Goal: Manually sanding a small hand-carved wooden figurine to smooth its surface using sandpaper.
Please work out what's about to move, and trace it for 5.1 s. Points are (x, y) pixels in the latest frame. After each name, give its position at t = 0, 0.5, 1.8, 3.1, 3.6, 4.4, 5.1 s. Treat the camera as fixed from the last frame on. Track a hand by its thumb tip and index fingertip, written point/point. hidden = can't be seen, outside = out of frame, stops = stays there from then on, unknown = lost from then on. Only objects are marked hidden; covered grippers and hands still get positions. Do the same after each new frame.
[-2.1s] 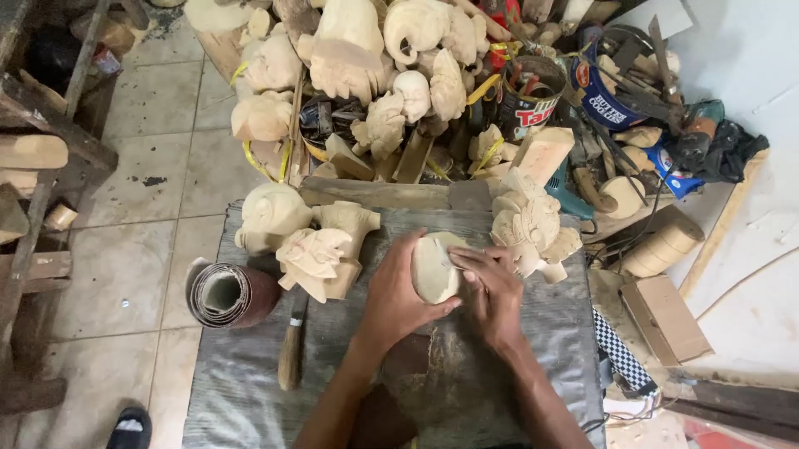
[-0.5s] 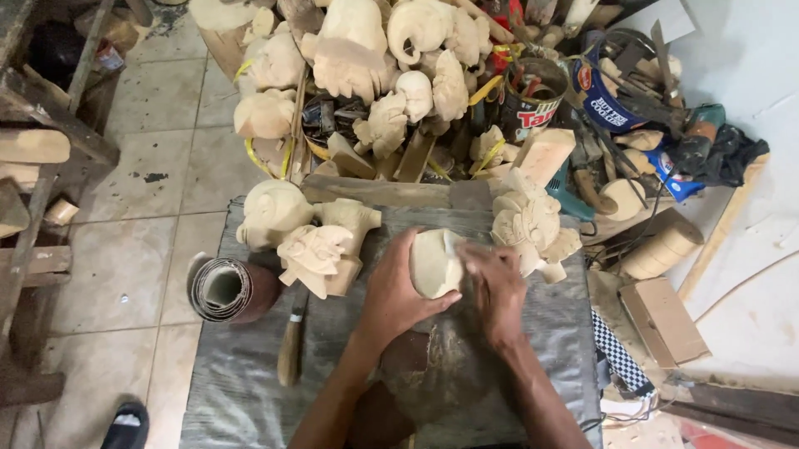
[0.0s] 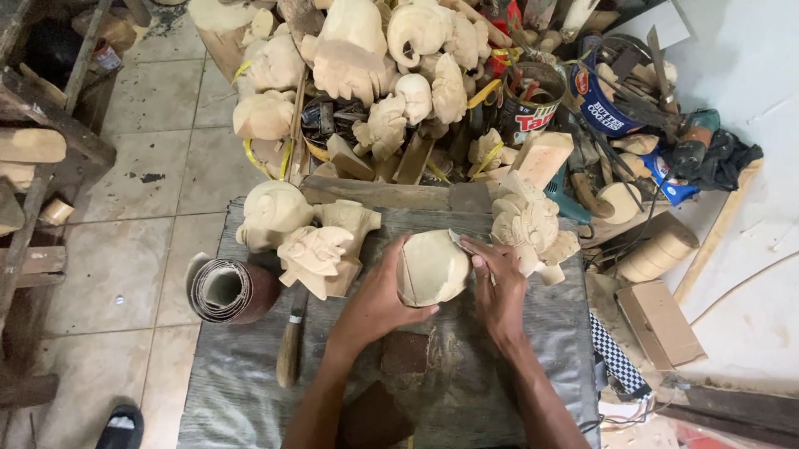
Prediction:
small folded grey sandpaper piece: (458, 239) (474, 236) (437, 259) (465, 237) (457, 247) (451, 259) (469, 243)
left hand: (439, 316)/(406, 233) (436, 308)/(411, 236) (447, 310)/(432, 241) (452, 314)/(431, 245) (450, 311)/(425, 242) (451, 315)/(426, 244) (455, 315)/(434, 248)
right hand: (480, 254)/(464, 243) (498, 258)/(486, 245) (452, 278)/(441, 275) (481, 254)/(471, 247) (469, 261)/(460, 255) (462, 273)/(454, 262) (477, 255)/(469, 249)

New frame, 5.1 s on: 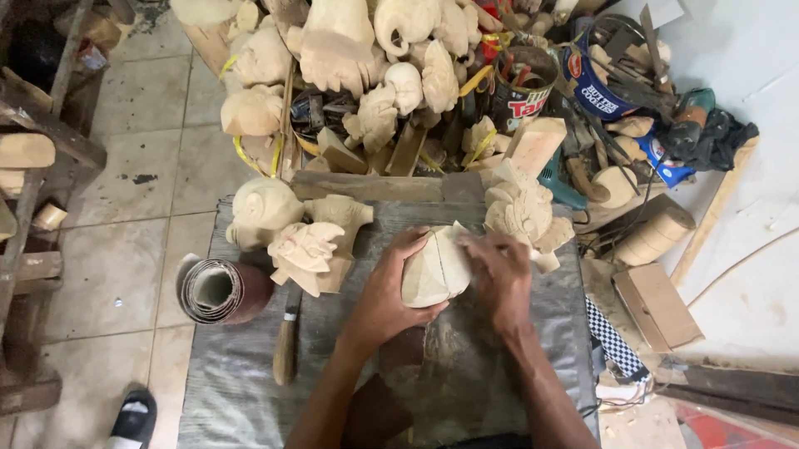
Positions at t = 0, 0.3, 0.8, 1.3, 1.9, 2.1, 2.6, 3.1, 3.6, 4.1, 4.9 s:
pale rounded wooden carving blank: (434, 266) (431, 264) (430, 259) (420, 246) (413, 244) (416, 243) (429, 245) stops
small folded grey sandpaper piece: (459, 234) (455, 240) (471, 243) (448, 239) (415, 270) (425, 270) (449, 246) (432, 269) (446, 267) (441, 254) (441, 244)
left hand: (447, 308)/(424, 241) (445, 306)/(419, 236) (443, 299)/(404, 245) (422, 275)/(385, 221) (453, 288)/(393, 218) (449, 291)/(394, 217) (460, 302)/(413, 216) (447, 292)/(404, 218) stops
right hand: (469, 247)/(460, 240) (468, 253)/(459, 246) (491, 250)/(481, 245) (456, 256)/(447, 245) (427, 283)/(415, 273) (435, 282)/(423, 275) (455, 257)/(453, 246) (449, 278)/(443, 275) (456, 275)/(447, 275) (450, 265)/(443, 262) (456, 257)/(448, 241)

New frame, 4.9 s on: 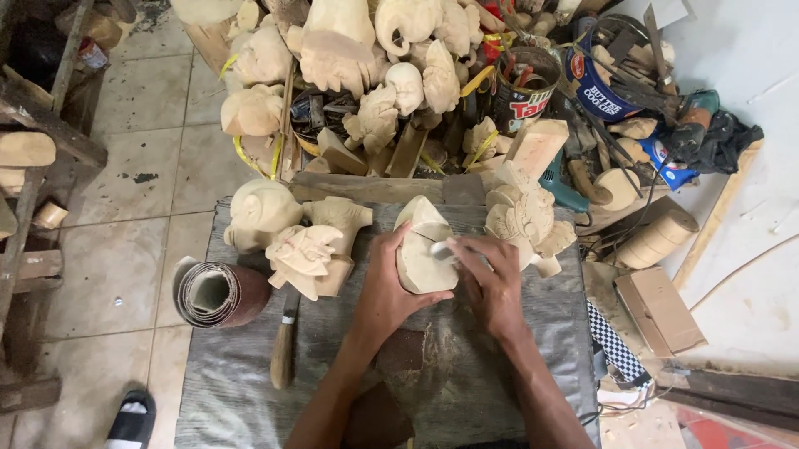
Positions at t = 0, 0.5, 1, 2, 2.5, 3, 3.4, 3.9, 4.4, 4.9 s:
pale rounded wooden carving blank: (426, 248) (425, 249) (424, 247) (428, 253) (429, 254) (436, 258) (440, 256) (437, 260) (431, 257) (431, 256)
small folded grey sandpaper piece: (442, 248) (435, 257) (444, 250) (454, 246) (446, 250) (447, 243) (432, 265) (420, 274) (442, 248) (447, 242)
left hand: (451, 297)/(403, 220) (448, 298)/(405, 223) (449, 295)/(401, 219) (447, 309)/(412, 221) (452, 296)/(405, 227) (450, 297)/(418, 230) (450, 298)/(422, 226) (442, 301)/(419, 232) (445, 294)/(412, 230) (448, 292)/(408, 227)
right hand: (457, 261)/(449, 245) (441, 280)/(438, 259) (441, 276)/(434, 267) (461, 259)/(450, 250) (441, 273)/(442, 258) (452, 260)/(442, 256) (451, 268)/(440, 267) (428, 292)/(420, 280) (442, 273)/(432, 263) (462, 261)/(453, 248)

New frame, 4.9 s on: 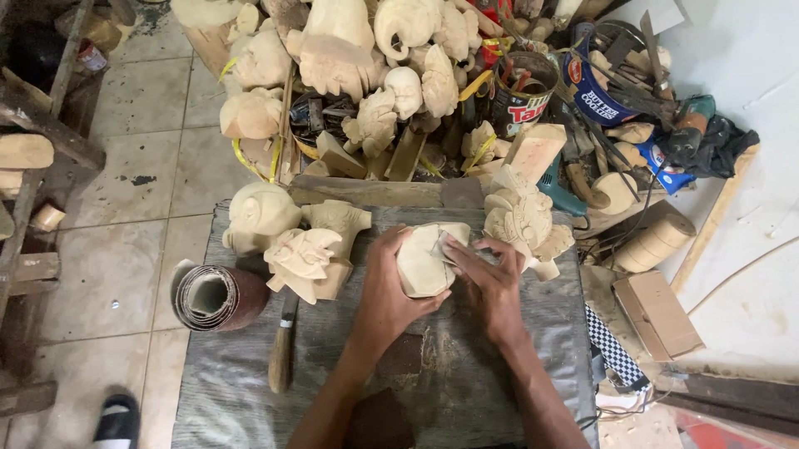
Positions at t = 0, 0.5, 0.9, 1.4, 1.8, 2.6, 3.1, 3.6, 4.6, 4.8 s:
small folded grey sandpaper piece: (446, 246) (410, 280) (409, 280) (448, 242) (447, 245) (423, 267) (407, 278) (442, 242) (414, 278) (435, 252)
left hand: (446, 295)/(406, 231) (451, 297)/(410, 235) (446, 302)/(411, 236) (452, 307)/(428, 243) (449, 308)/(427, 246) (433, 294)/(386, 227) (438, 290)/(385, 229) (449, 298)/(402, 232) stops
right hand: (460, 265)/(451, 252) (418, 292)/(411, 282) (419, 293)/(412, 280) (468, 254)/(459, 240) (469, 248)/(461, 241) (447, 275)/(436, 263) (427, 299)/(417, 277) (458, 259)/(448, 246) (451, 301)/(421, 281) (460, 293)/(472, 251)

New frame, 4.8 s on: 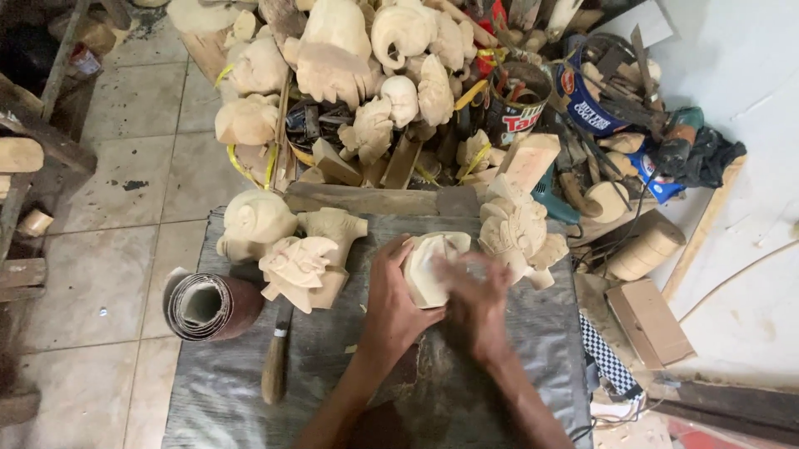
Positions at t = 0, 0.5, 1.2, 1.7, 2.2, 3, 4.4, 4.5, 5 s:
pale rounded wooden carving blank: (433, 267) (429, 264) (427, 261) (422, 260) (420, 256) (426, 263) stops
small folded grey sandpaper piece: (438, 261) (409, 291) (406, 294) (439, 256) (412, 288) (417, 283) (411, 289) (443, 253) (405, 294)
left hand: (458, 307)/(406, 240) (449, 293)/(402, 240) (448, 303)/(399, 237) (443, 300)/(391, 235) (438, 291)/(390, 235) (451, 303)/(398, 238) (450, 304)/(398, 238) (451, 306)/(397, 241) (441, 295)/(397, 242)
right hand: (463, 303)/(475, 260) (416, 314)/(415, 288) (422, 310)/(413, 299) (451, 283)/(446, 259) (418, 313)/(421, 285) (450, 319)/(438, 277) (424, 311)/(420, 291) (476, 288)/(455, 256) (408, 317)/(409, 292)

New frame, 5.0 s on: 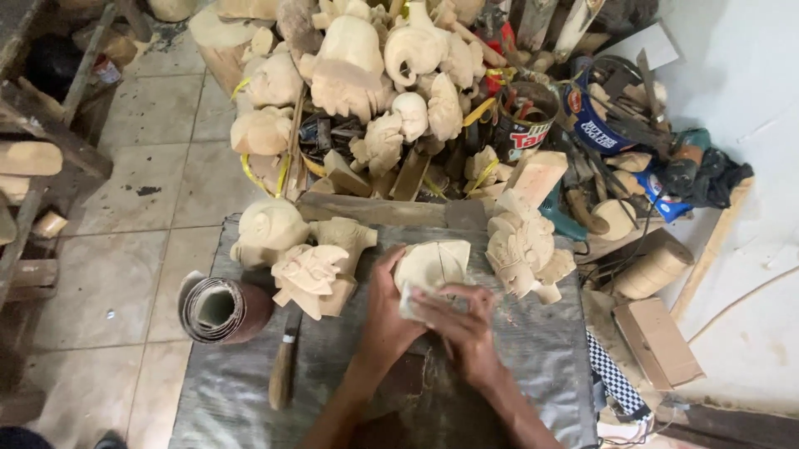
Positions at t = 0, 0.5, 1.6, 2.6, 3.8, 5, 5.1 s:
small folded grey sandpaper piece: (411, 302) (445, 264) (443, 265) (460, 265) (453, 262) (454, 272) (436, 290)
left hand: (446, 303)/(404, 251) (449, 314)/(402, 250) (450, 315)/(409, 244) (441, 309)/(389, 253) (447, 309)/(430, 255) stops
right hand: (414, 325)/(415, 300) (448, 292)/(450, 267) (461, 285)/(448, 271) (476, 281)/(468, 268) (455, 289)/(456, 267) (455, 300)/(449, 275) (441, 311)/(436, 289)

